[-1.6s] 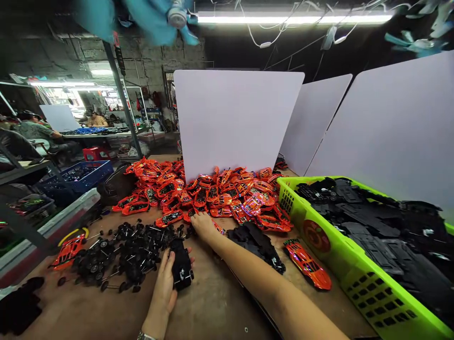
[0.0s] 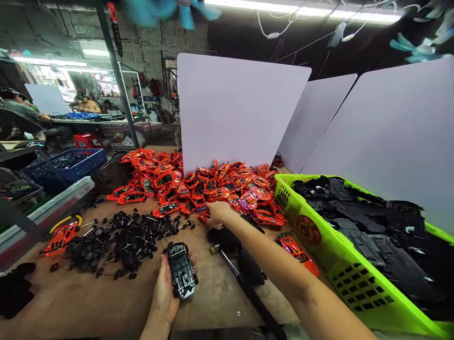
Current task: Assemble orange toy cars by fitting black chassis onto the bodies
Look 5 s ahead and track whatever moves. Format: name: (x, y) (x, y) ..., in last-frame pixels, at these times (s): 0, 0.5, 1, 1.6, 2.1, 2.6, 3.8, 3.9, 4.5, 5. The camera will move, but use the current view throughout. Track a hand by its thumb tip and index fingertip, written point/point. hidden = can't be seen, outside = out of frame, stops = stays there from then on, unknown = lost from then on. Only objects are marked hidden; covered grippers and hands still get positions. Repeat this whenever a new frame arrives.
black car chassis: (182, 270) (190, 265) (196, 259) (197, 260) (222, 331) (209, 280) hidden hidden (198, 288) hidden
orange car body: (206, 215) (196, 257) (216, 264) (219, 269) (236, 297) (238, 284) (223, 282) (221, 276) (212, 304) (210, 290)
left hand: (170, 256)/(184, 249) (174, 252)/(195, 242) (184, 251)/(206, 242) (205, 248)/(199, 242) (212, 273)/(207, 263) (224, 295)/(215, 277) (207, 285)/(201, 277) (204, 285)/(191, 268) (198, 298)/(197, 290) (198, 294)/(198, 288)
right hand: (205, 224)/(206, 214) (199, 268)/(197, 251) (212, 273)/(208, 252) (218, 285)/(210, 259) (218, 268)/(211, 261) (234, 279)/(229, 270) (214, 284)/(212, 276) (214, 279)/(209, 270) (203, 293)/(199, 270) (203, 288)/(202, 285)

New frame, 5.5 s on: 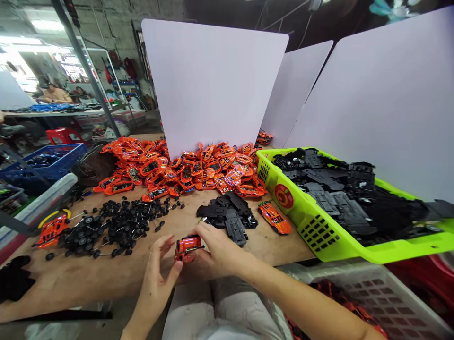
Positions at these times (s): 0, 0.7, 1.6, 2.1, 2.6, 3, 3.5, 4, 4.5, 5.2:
black car chassis: hidden (164, 266) (185, 249) (185, 250) (186, 251) (177, 245) (186, 253) hidden hidden hidden
orange car body: (189, 248) (167, 271) hidden hidden hidden (179, 254) (187, 259) (222, 243) (248, 233) (268, 203)
small hammer with black handle: (210, 220) (210, 220) (221, 240) (218, 240) (222, 246) (210, 236) (219, 237) stops
left hand: (180, 256)/(176, 239) (161, 276)/(160, 259) (183, 261)/(183, 248) (184, 262)/(185, 248) (185, 261)/(185, 248) (169, 251)/(174, 248) (178, 251)/(181, 241) (224, 248)/(223, 242) (250, 235)/(248, 230) (203, 218)/(210, 204)
right hand: (195, 250)/(190, 244) (178, 277)/(171, 258) (219, 241)/(209, 233) (216, 248)/(206, 232) (222, 250)/(212, 234) (217, 240)/(204, 228) (184, 265)/(182, 247) (243, 239)/(236, 218) (262, 227)/(261, 213) (258, 205)/(259, 189)

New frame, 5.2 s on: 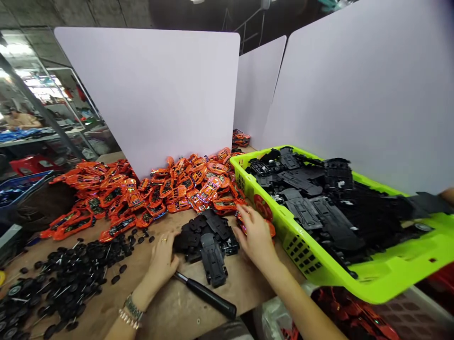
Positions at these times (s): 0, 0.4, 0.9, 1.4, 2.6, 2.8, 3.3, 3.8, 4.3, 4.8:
black car chassis: (183, 242) (169, 233) (122, 292) (137, 287) (169, 259) (160, 264) (147, 279) (146, 280) (149, 320) outside
orange car body: hidden hidden hidden hidden (213, 180) (205, 183) (144, 278) (151, 272) (151, 290) (161, 316)
axle with black wheels: hidden hidden (144, 240) (130, 271) (165, 245) (154, 251) hidden hidden hidden hidden
left hand: (174, 254)/(181, 234) (161, 236)/(157, 226) (113, 275)/(113, 266) (134, 270)/(134, 258) (156, 248)/(169, 236) (145, 254)/(160, 241) (126, 268)/(148, 249) (124, 270)/(151, 247) (144, 271)/(150, 257) (160, 295)/(165, 278)
right hand: (234, 227)/(233, 208) (177, 237)/(174, 233) (148, 241)/(146, 236) (137, 266)/(132, 268) (197, 188)/(205, 181) (199, 188)/(204, 178) (146, 293)/(133, 258) (143, 292)/(131, 258) (144, 306)/(138, 267) (155, 299)/(159, 279)

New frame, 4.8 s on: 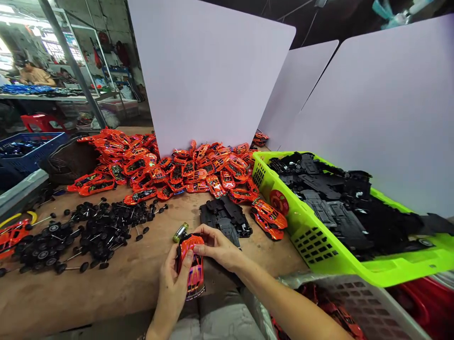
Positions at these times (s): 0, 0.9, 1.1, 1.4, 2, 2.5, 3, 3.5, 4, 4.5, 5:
black car chassis: (194, 293) hidden hidden hidden (143, 292) hidden hidden hidden hidden hidden (152, 285)
orange car body: (193, 266) (170, 276) (170, 276) (170, 276) (160, 282) (167, 281) (168, 280) (161, 280) (145, 288) (146, 293) (162, 290)
left hand: (192, 251)/(191, 241) (166, 277)/(168, 274) (168, 275)/(169, 275) (168, 274)/(168, 278) (165, 286)/(157, 273) (166, 283)/(168, 276) (164, 281)/(164, 280) (162, 294)/(156, 270) (142, 297)/(137, 285) (142, 303)/(138, 298) (159, 292)/(154, 273)
right hand: (193, 251)/(191, 239) (177, 274)/(174, 261) (173, 280)/(168, 262) (169, 279)/(170, 269) (178, 273)/(177, 254) (169, 282)/(165, 258) (171, 276)/(170, 267) (161, 292)/(162, 269) (139, 309)/(144, 281) (138, 313)/(148, 291) (164, 282)/(158, 274)

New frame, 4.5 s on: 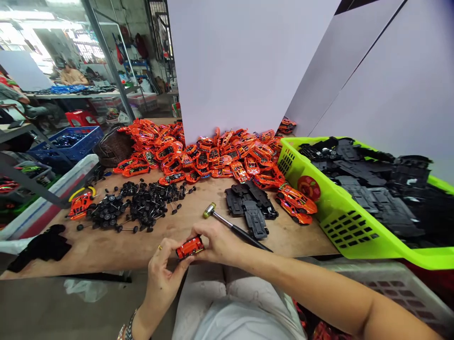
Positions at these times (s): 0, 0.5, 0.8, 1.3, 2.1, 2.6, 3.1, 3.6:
small hammer with black handle: (237, 230) (237, 230) (228, 223) (237, 232) (243, 223) (230, 221) (242, 225) (256, 229)
black car chassis: hidden (191, 246) (202, 236) (205, 229) (207, 228) (201, 230) hidden hidden
orange car body: (190, 247) (199, 251) (206, 244) hidden hidden (203, 235) (199, 233) (192, 233)
left hand: (189, 254)/(185, 250) (197, 251)/(192, 237) (198, 247)/(200, 233) (203, 239)/(204, 227) (205, 238)/(207, 229) (200, 236)/(202, 229) (198, 231)/(196, 232) (197, 227)/(195, 229)
right hand: (186, 261)/(191, 246) (200, 246)/(194, 239) (229, 233)/(220, 218) (232, 232)/(221, 221) (237, 229)/(229, 213) (229, 226)/(219, 210) (198, 225)/(195, 226) (199, 229)/(197, 229)

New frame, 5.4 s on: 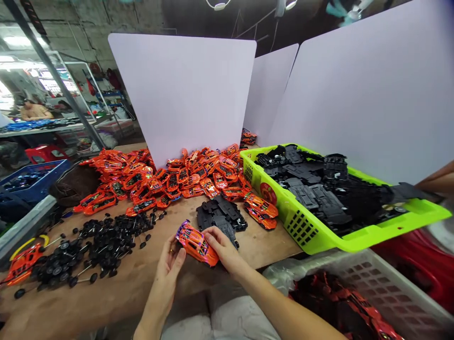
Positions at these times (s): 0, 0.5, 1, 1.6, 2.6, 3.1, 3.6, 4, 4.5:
orange car body: (196, 245) (232, 224) (258, 223) (269, 238) stops
black car chassis: hidden hidden (229, 204) (221, 197) (150, 260) (160, 257) (174, 255) (178, 240) (175, 232)
orange car body: hidden hidden hidden hidden (203, 189) (203, 189) (203, 189) (206, 182) (180, 213)
axle with black wheels: hidden hidden hidden hidden (155, 218) (154, 241) (171, 238) (174, 226) (168, 222)
left hand: (182, 245)/(180, 232) (227, 215)/(220, 212) (231, 205)/(236, 202) (219, 195)/(218, 189) (147, 250)/(144, 241) (159, 243)/(157, 235) (168, 235)/(177, 233) (169, 225)/(179, 222) (155, 222)/(170, 213)
right hand: (203, 235)/(202, 238) (243, 222)/(239, 217) (261, 231)/(266, 218) (231, 203)/(224, 195) (157, 219)/(155, 216) (162, 239)/(155, 238) (180, 236)/(177, 235) (200, 191)/(203, 184) (184, 211)/(182, 201)

